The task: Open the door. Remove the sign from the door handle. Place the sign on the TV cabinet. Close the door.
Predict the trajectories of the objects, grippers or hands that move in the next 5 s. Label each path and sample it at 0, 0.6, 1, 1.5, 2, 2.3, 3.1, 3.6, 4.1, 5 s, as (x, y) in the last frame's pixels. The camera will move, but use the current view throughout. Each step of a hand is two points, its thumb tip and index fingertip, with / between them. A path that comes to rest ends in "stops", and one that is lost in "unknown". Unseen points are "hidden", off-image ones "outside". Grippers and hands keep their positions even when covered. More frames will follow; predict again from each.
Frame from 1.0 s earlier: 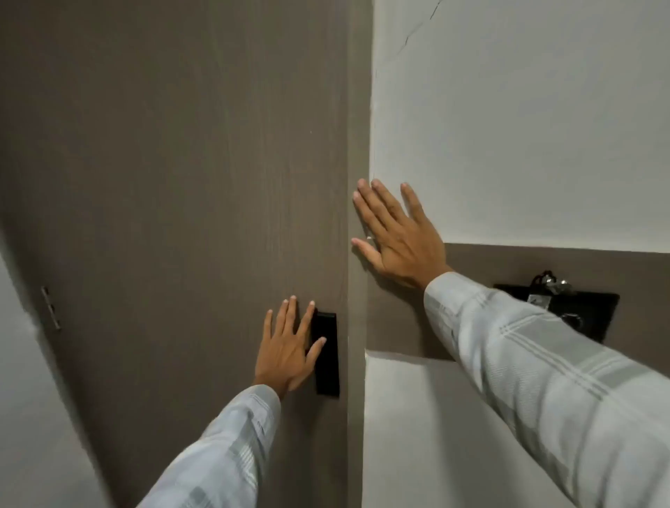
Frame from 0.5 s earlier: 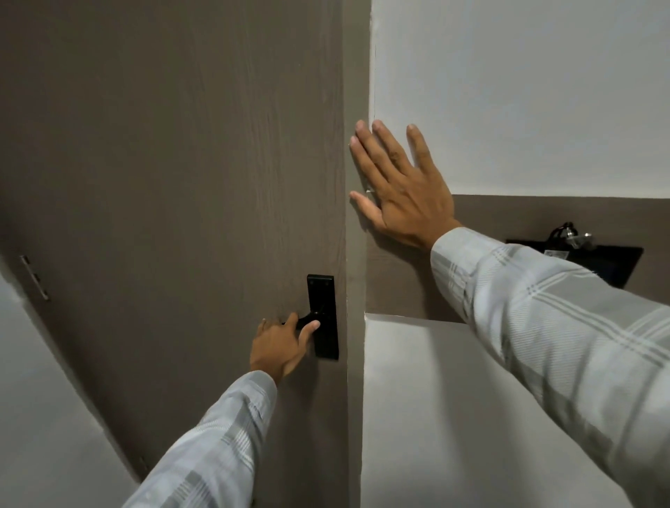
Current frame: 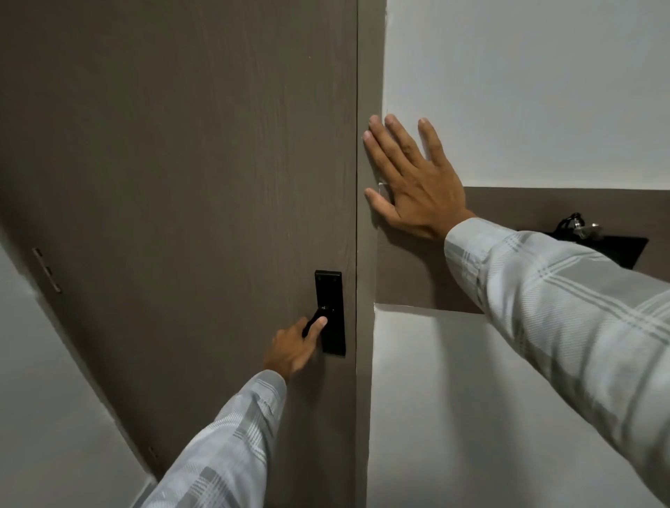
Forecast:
brown wooden door with black handle: (209, 220) (178, 221) (185, 237) (148, 294) (81, 309) (87, 319) stops
white do-not-disturb sign: hidden hidden hidden (252, 409) (248, 424) (327, 485) outside outside outside hidden
left hand: (323, 317)/(313, 333) (304, 339)/(280, 352) (260, 363)/(249, 358) (241, 431)/(184, 371) (196, 493)/(103, 436) outside/(302, 477) outside outside outside (450, 486)/(445, 423)
right hand: (376, 185)/(377, 129) (369, 231)/(363, 185) (352, 334)/(341, 293) (255, 427)/(262, 363) (252, 398)/(247, 399) (323, 460)/(343, 453) outside outside outside (522, 401)/(496, 360)

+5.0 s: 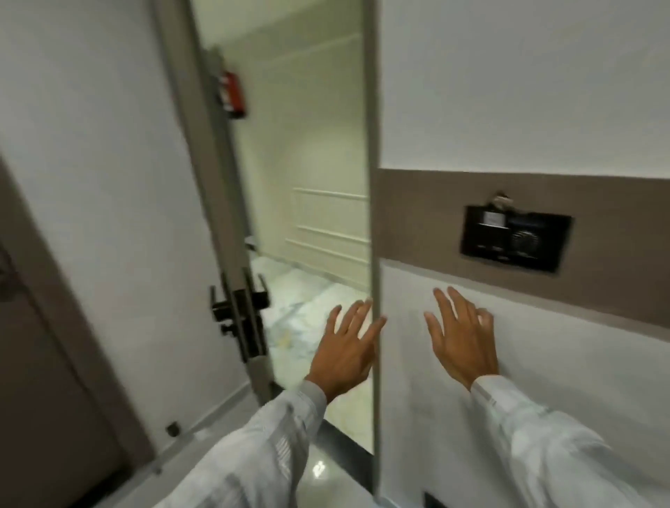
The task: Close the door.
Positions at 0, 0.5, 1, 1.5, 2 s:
brown wooden door with black handle: (218, 209) (216, 186) (262, 194) (272, 178) (274, 160)
left hand: (370, 351)/(380, 319) (235, 296)/(217, 259) (301, 283)/(278, 248) (333, 234)/(336, 208) (352, 227)/(355, 198)
right hand: (430, 314)/(437, 297) (210, 206)/(198, 164) (274, 195)/(264, 159) (345, 180)/(340, 150) (354, 165)/(356, 138)

